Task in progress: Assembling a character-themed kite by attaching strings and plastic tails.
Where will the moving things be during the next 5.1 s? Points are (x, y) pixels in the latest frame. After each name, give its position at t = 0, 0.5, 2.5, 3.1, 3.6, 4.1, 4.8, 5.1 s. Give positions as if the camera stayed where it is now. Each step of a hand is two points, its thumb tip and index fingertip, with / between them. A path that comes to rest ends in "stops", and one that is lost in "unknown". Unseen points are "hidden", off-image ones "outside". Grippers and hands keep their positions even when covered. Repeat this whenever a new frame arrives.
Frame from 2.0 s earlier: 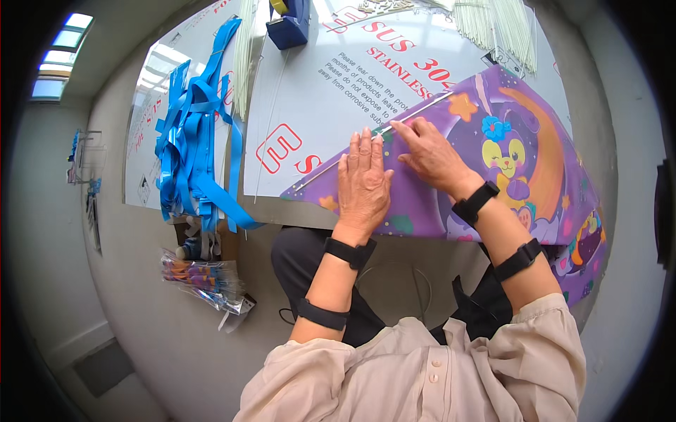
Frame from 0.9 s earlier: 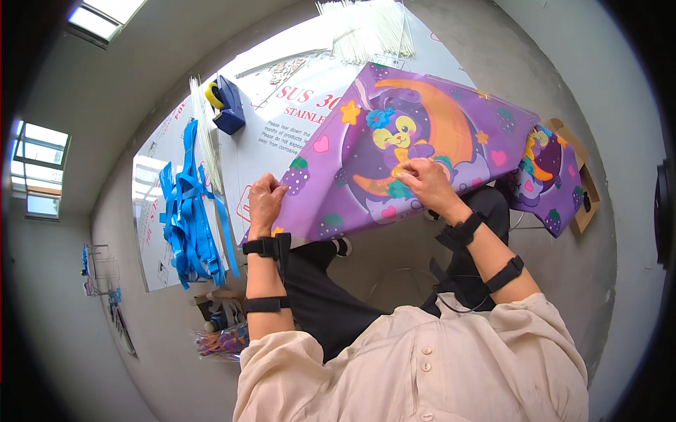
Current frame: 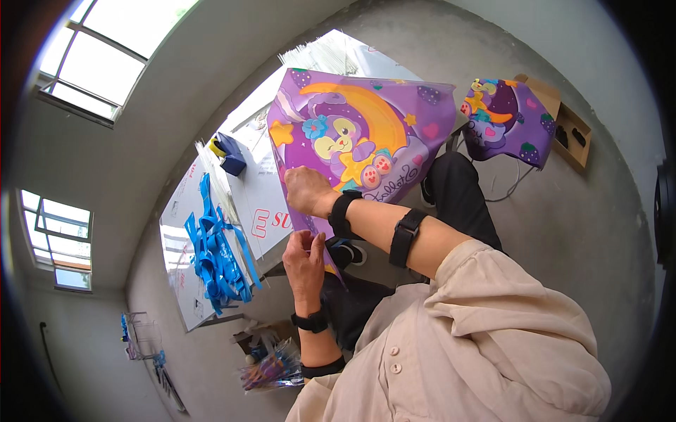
purple cartoon bunny kite sail: (357, 146) (311, 169) (345, 169) (283, 93) (326, 167) (333, 171) (299, 226) (308, 201)
left hand: (321, 235)/(311, 238) (269, 241)/(273, 244) (249, 204)/(249, 205) (174, 161)/(170, 163) (239, 216)/(233, 211) (296, 253)/(313, 251) (279, 275)/(269, 262) (267, 266)/(255, 249)
right hand: (295, 189)/(292, 187) (311, 142)/(309, 144) (423, 74)/(429, 76) outside (454, 188)/(447, 186) (370, 245)/(371, 243) (326, 149)/(337, 136) (352, 115)/(355, 110)

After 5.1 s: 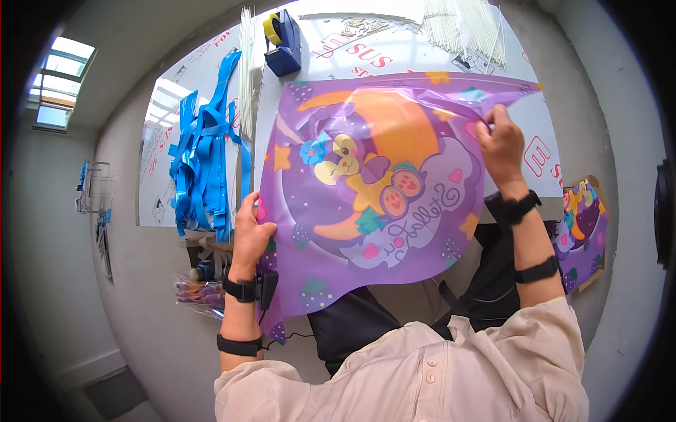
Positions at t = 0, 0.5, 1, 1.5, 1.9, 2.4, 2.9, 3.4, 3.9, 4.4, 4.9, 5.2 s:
purple cartoon bunny kite sail: (372, 181) (426, 149) (415, 141) (416, 148) stops
thin white kite rod: hidden hidden hidden hidden hidden hidden (407, 105) (368, 133) (377, 128) (419, 226) (428, 239) (403, 257)
left hand: (273, 221)/(267, 190) (314, 131)/(312, 116) (350, 117)/(345, 94) (365, 151)/(355, 118) (374, 164)/(365, 124) (372, 165)/(363, 124) (394, 140)/(398, 136) (373, 189)/(374, 191) (309, 233)/(309, 235) (317, 311)/(316, 314) (325, 314)/(324, 318) (310, 318)/(307, 319)
right hand: (483, 122)/(491, 122) (523, 171)/(532, 163) (457, 183)/(462, 136) (467, 160)/(465, 133) (452, 39)/(453, 40) (462, 41)/(466, 43) (388, 193)/(395, 200) (432, 50)/(435, 50) (468, 56)/(460, 52) (544, 114)/(531, 107) (554, 131)/(544, 122) (535, 141)/(526, 135)

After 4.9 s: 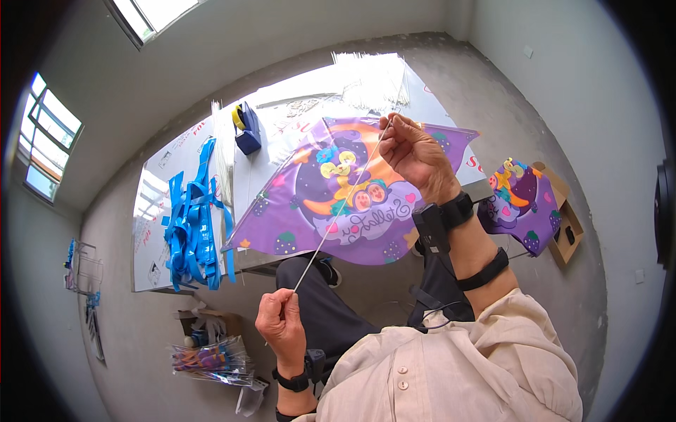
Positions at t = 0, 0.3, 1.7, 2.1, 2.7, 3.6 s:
thin white kite rod: (340, 205) (330, 222) (343, 173) (328, 181) (340, 177) (352, 174)
left hand: (293, 294)/(293, 295) (282, 297)/(279, 296) (280, 141)/(285, 141) (240, 142)/(283, 128) (275, 161)/(295, 159) (370, 203)/(367, 208)
right hand: (399, 117)/(392, 116) (394, 129)/(387, 130) (348, 140)/(351, 145) (323, 122)/(322, 128) unknown

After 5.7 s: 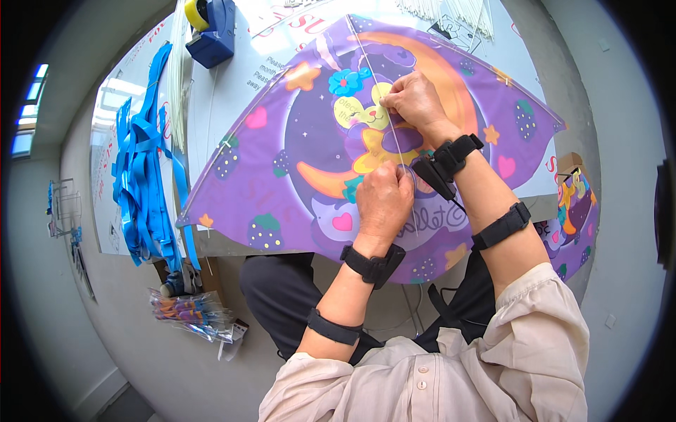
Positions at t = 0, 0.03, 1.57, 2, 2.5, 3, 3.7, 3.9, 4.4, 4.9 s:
thin white kite rod: (390, 121) (390, 122) (390, 131) (386, 126) (384, 129) stops
left hand: (403, 175)/(396, 181) (403, 175)/(395, 181) (254, 122)/(243, 115) (241, 132)/(232, 134) (372, 88)/(381, 60) (379, 95)/(374, 61) (367, 90)/(366, 56) (369, 89)/(368, 58) (369, 87)/(369, 58) (231, 37)/(231, 39)
right hand: (384, 101)/(390, 103) (384, 100)/(389, 103) (389, 96)/(390, 92) (390, 99)/(390, 99) (384, 100)/(386, 100) (380, 105)/(387, 100) (376, 111)/(385, 92) (377, 111)/(380, 90) (381, 121)/(375, 88) (387, 126)/(379, 87)

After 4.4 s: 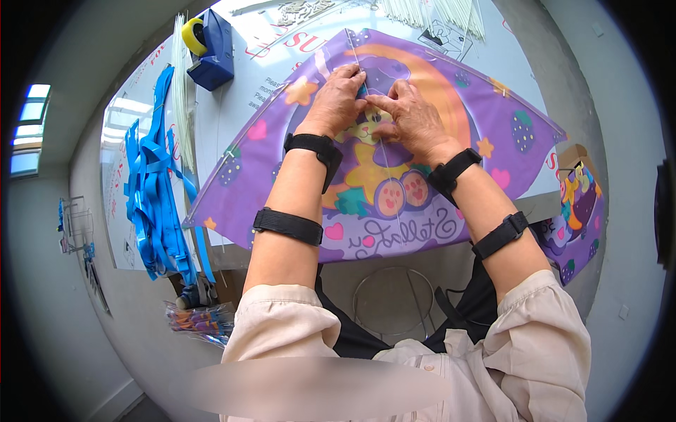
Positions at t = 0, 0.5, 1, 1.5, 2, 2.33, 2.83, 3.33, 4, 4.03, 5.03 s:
left hand: (364, 101)/(362, 72) (228, 62)/(229, 63) (195, 59)/(192, 64) (193, 67)/(187, 70) (191, 68)/(184, 66) (191, 61)/(184, 62) (202, 89)/(195, 90) (333, 49)/(325, 35) (338, 51)/(333, 41) (338, 52)/(333, 41) (339, 48)/(327, 39)
right hand: (379, 134)/(370, 102) (385, 138)/(373, 101) (386, 139)/(375, 101) (386, 139)/(374, 101) (388, 138)/(377, 100) (383, 139)/(373, 101) (383, 140)/(371, 102) (378, 140)/(368, 103) (377, 142)/(369, 102) (377, 141)/(369, 102) (380, 139)/(380, 115)

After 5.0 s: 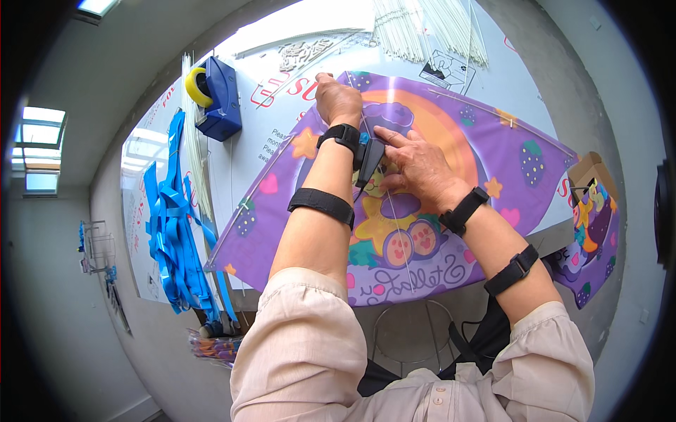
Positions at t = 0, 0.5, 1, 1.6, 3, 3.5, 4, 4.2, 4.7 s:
left hand: (344, 90)/(331, 81) (350, 83)/(321, 81) (356, 209)/(351, 195) (400, 289)/(407, 280) (411, 282)/(405, 281) (405, 276)/(391, 286) (408, 278)/(390, 284) stops
right hand: (390, 186)/(389, 161) (387, 187)/(378, 152) (387, 182)/(373, 137) (404, 194)/(380, 183) (396, 203)/(379, 143) (398, 203)/(378, 143) (391, 192)/(371, 137) stops

